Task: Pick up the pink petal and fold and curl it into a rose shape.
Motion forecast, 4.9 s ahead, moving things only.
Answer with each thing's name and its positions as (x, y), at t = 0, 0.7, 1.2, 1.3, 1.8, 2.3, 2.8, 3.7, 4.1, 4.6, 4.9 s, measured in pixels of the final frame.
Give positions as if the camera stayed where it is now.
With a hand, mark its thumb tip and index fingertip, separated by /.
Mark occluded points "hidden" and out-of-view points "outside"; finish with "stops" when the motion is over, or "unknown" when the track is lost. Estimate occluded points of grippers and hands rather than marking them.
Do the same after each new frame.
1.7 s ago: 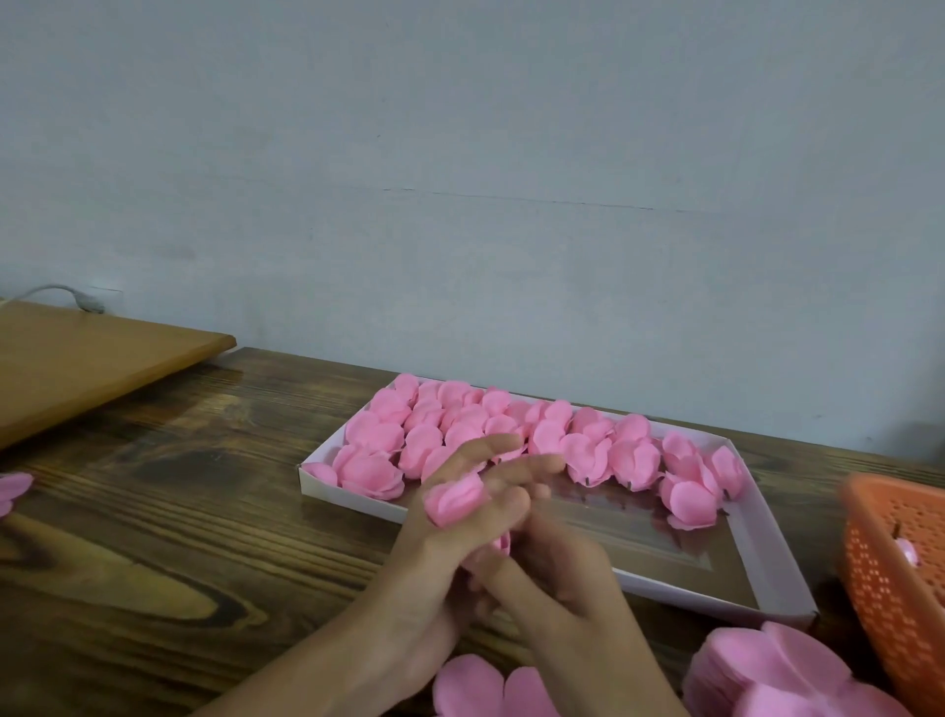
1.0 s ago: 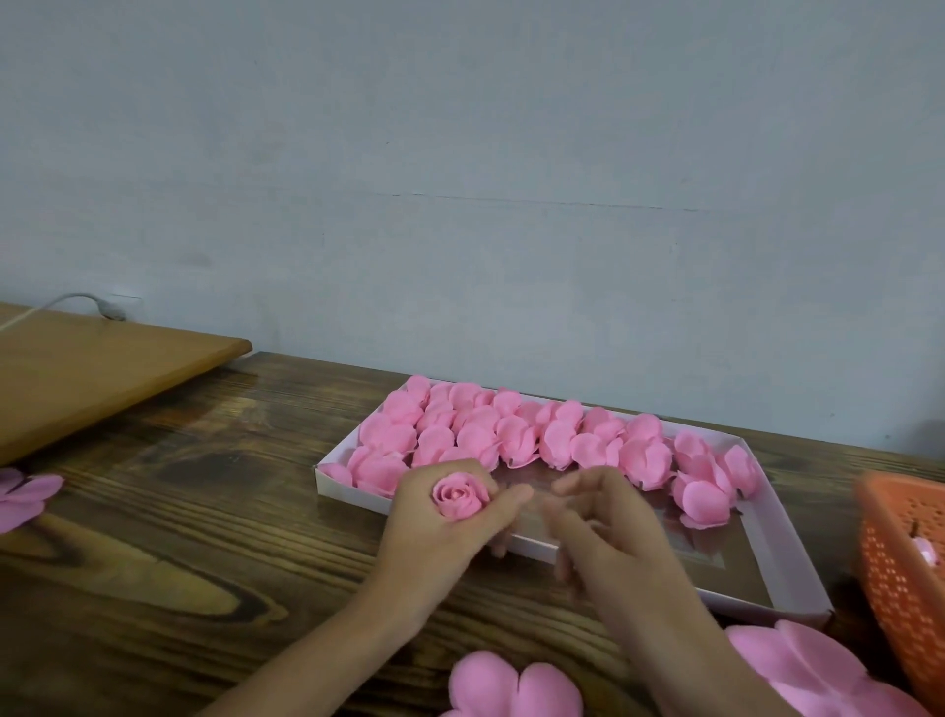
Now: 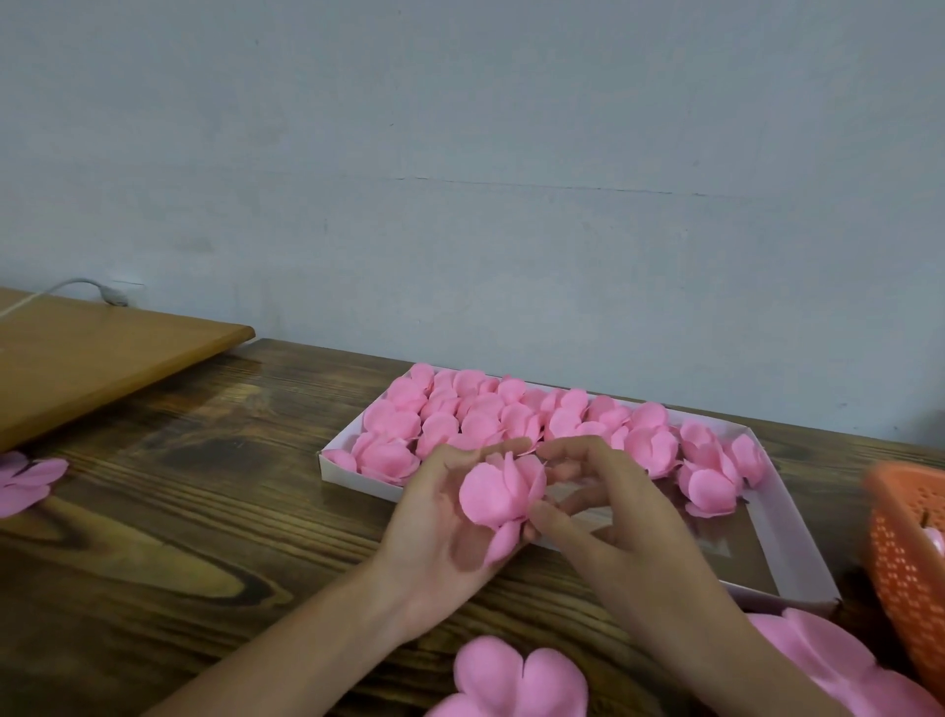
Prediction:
pink foam rose with petal layers: (502, 495) (527, 502) (540, 516) (537, 518) (536, 522) (555, 514) (563, 512) (555, 512) (555, 508) (557, 503) (553, 500)
left hand: (495, 459)/(544, 450) (514, 529)/(555, 443) (534, 527)/(567, 468) (534, 493)/(561, 460) (517, 549)/(557, 456) (547, 524)/(533, 462) (558, 535)/(546, 468) (559, 504)/(562, 468) (557, 498)/(555, 464) (546, 484)/(551, 459) (544, 484)/(544, 452)
right hand: (533, 512)/(534, 463) (524, 508)/(541, 485) (532, 520)/(510, 461) (539, 519)/(507, 459) (540, 520)/(518, 476) (566, 513)/(551, 474) (572, 509)/(560, 470) (555, 513)/(558, 460) (563, 503)/(564, 463) (562, 511)/(563, 455) (553, 506)/(565, 449)

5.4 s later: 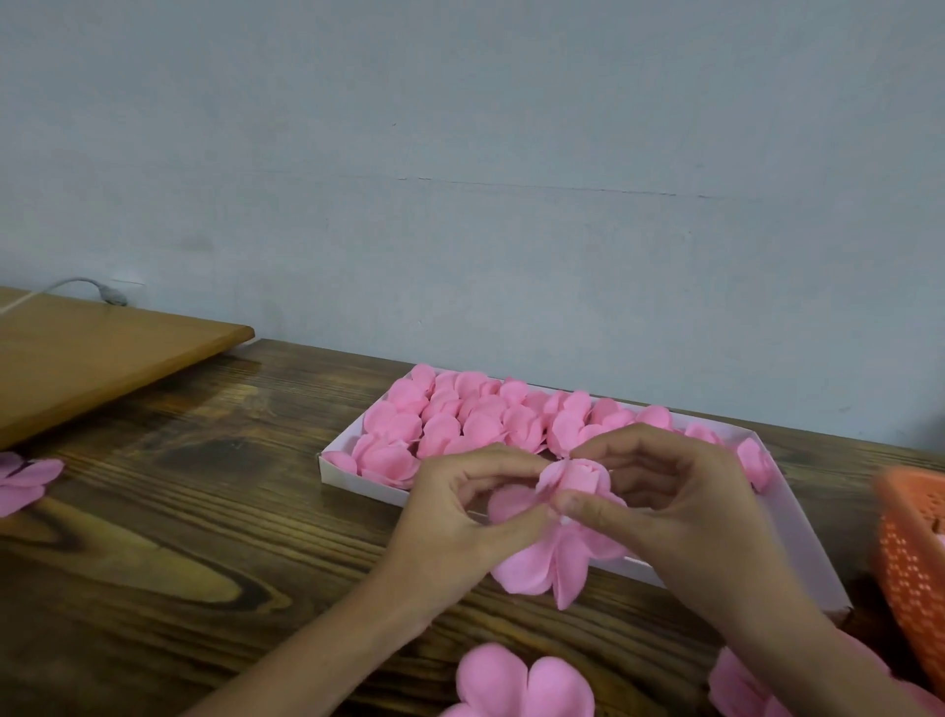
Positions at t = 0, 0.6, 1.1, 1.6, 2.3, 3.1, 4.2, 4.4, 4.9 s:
pink foam rose with petal layers: (564, 514) (556, 510) (570, 484) (565, 484) (578, 475) (558, 495) (552, 494) (551, 499) (560, 501)
left hand: (557, 503)/(562, 463) (570, 524)/(539, 428) (539, 497)/(524, 455) (530, 475)/(522, 457) (546, 502)/(512, 423) (533, 477)/(531, 457) (535, 471)/(537, 461) (538, 476)/(543, 461) (552, 492)/(552, 440)
right hand: (560, 510)/(572, 473) (566, 517)/(556, 480) (594, 488)/(591, 454) (590, 488)/(592, 454) (605, 481)/(604, 440) (556, 515)/(558, 473) (549, 525)/(562, 459) (551, 522)/(560, 493) (552, 524)/(553, 462)

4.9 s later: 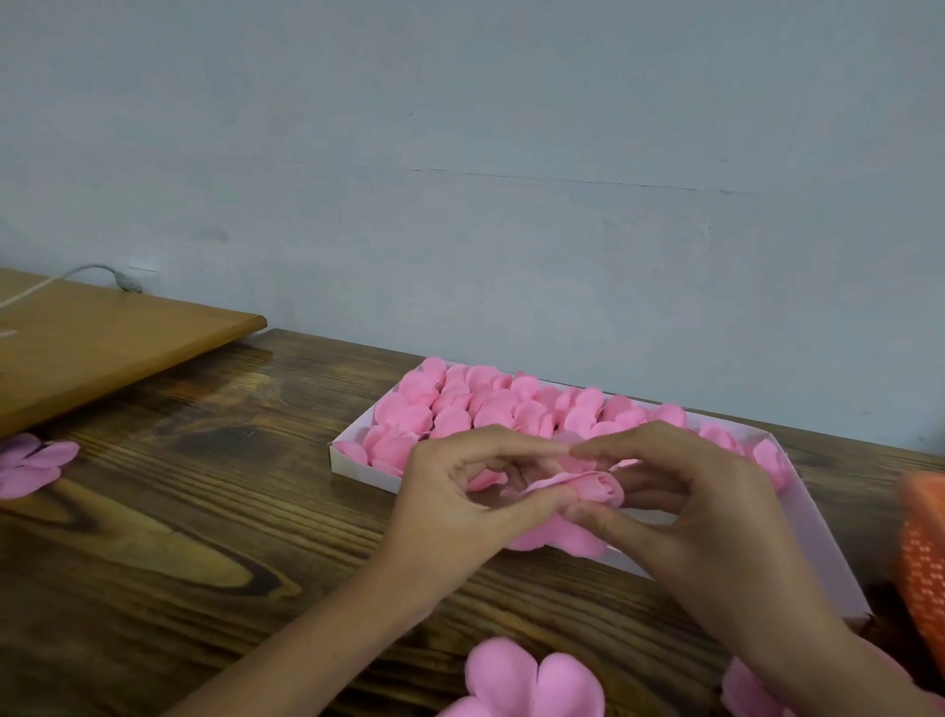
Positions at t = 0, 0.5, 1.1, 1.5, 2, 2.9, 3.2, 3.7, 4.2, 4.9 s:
pink foam rose with petal layers: (576, 497) (585, 477) (574, 488) (571, 506) (577, 508) (584, 475) (574, 497) (576, 499) (599, 488) (601, 478)
left hand: (567, 488)/(569, 435) (553, 479)/(549, 452) (550, 477)/(553, 454) (561, 481)/(564, 449) (567, 486)/(562, 435) (527, 456)/(515, 459) (528, 461)/(521, 461) (546, 469)/(547, 454) (564, 478)/(561, 429) (566, 478)/(553, 468)
right hand: (567, 519)/(570, 457) (597, 500)/(594, 456) (578, 519)/(578, 458) (573, 538)/(566, 484) (567, 528)/(571, 487) (610, 492)/(596, 447) (588, 521)/(571, 472) (575, 525)/(565, 476) (593, 503)/(589, 445) (602, 488)/(600, 432)

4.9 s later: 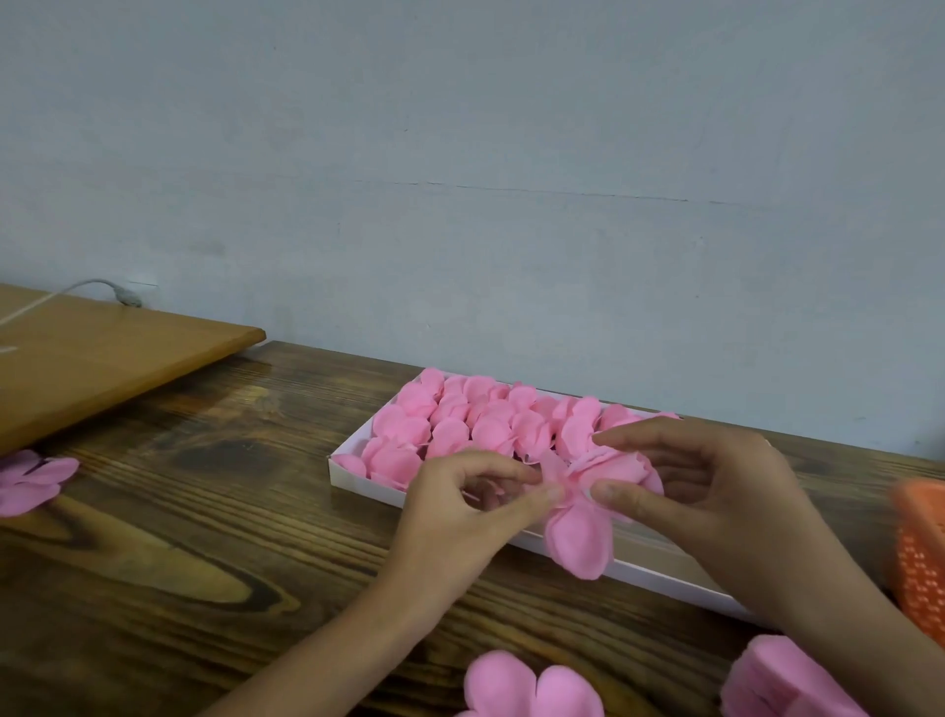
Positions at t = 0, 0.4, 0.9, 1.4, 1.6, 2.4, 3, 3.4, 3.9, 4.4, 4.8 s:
pink foam rose with petal layers: (596, 489) (586, 491) (583, 511) (595, 501) (595, 497) (573, 546) (542, 515) (532, 518) (534, 531) (536, 525) (548, 516)
pink foam petal layer: hidden hidden hidden hidden hidden hidden (576, 577) (587, 596) (623, 623) (625, 633) (625, 633)
left hand: (562, 490)/(550, 480) (546, 488)/(548, 487) (558, 495)/(563, 480) (531, 496)/(565, 459) (545, 510)/(567, 449) (588, 573)/(585, 503) (547, 549)/(567, 494) (541, 540)/(560, 471) (538, 527)/(551, 465) (542, 522)/(552, 439) (544, 508)/(571, 445)
right hand: (597, 499)/(595, 443) (590, 511)/(589, 464) (572, 532)/(562, 464) (592, 502)/(590, 486) (601, 492)/(600, 463) (561, 551)/(582, 509) (580, 573)/(581, 522) (605, 605)/(589, 557) (653, 635)/(612, 582) (550, 530)/(556, 512) (572, 525)/(578, 517)

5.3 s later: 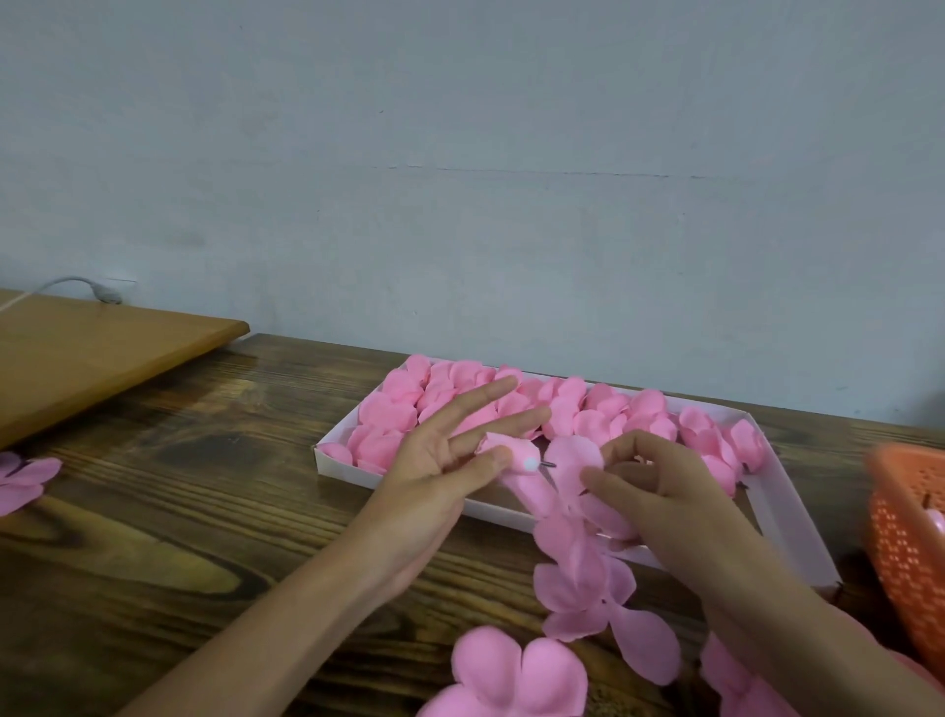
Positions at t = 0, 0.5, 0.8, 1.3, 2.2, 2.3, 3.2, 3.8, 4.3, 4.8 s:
pink foam rose with petal layers: (539, 470) (547, 481) (548, 482) (556, 496) (541, 489) (544, 490) (541, 493) (563, 453) (542, 478) (548, 503)
left hand: (515, 447)/(518, 378) (529, 468)/(516, 407) (536, 468)/(518, 413) (550, 493)/(535, 428) (545, 483)/(525, 413) (549, 485)/(526, 402) (546, 482)/(527, 423) (535, 461)/(546, 470) (520, 454)/(520, 448) (519, 450)/(536, 457)
right hand: (581, 470)/(593, 477) (586, 461)/(592, 473) (576, 467)/(581, 477) (565, 468)/(574, 466) (568, 456)/(535, 479) (564, 458)/(526, 466) (532, 519)/(527, 466) (577, 467)/(565, 428) (535, 507)/(536, 464) (527, 520)/(535, 484)

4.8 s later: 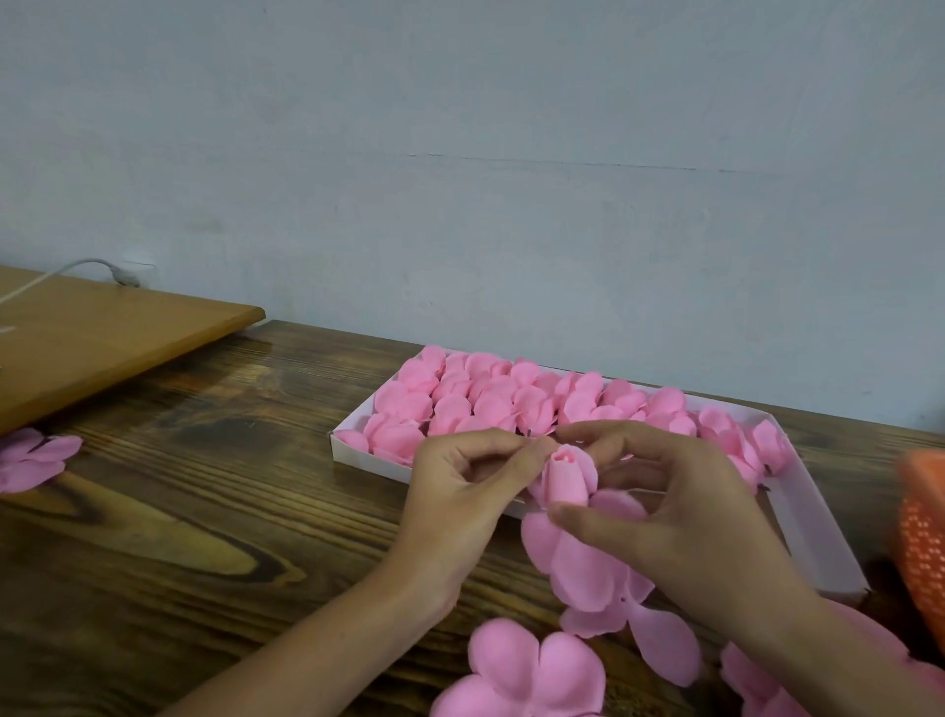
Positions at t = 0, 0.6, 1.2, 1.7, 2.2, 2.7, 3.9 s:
pink foam rose with petal layers: (571, 495) (591, 465) (592, 456) (580, 477) (532, 513) (530, 525) (522, 517)
left hand: (543, 441)/(559, 449) (519, 412)/(548, 399) (546, 450)/(532, 481) (543, 446)/(540, 484) (526, 458)/(576, 472) (527, 457)/(557, 527) (508, 424)/(545, 498)
right hand: (549, 512)/(559, 475) (582, 491)/(598, 459) (598, 484)/(607, 455) (562, 507)/(582, 476) (512, 532)/(530, 519) (523, 540)/(562, 533) (496, 555)/(515, 536)

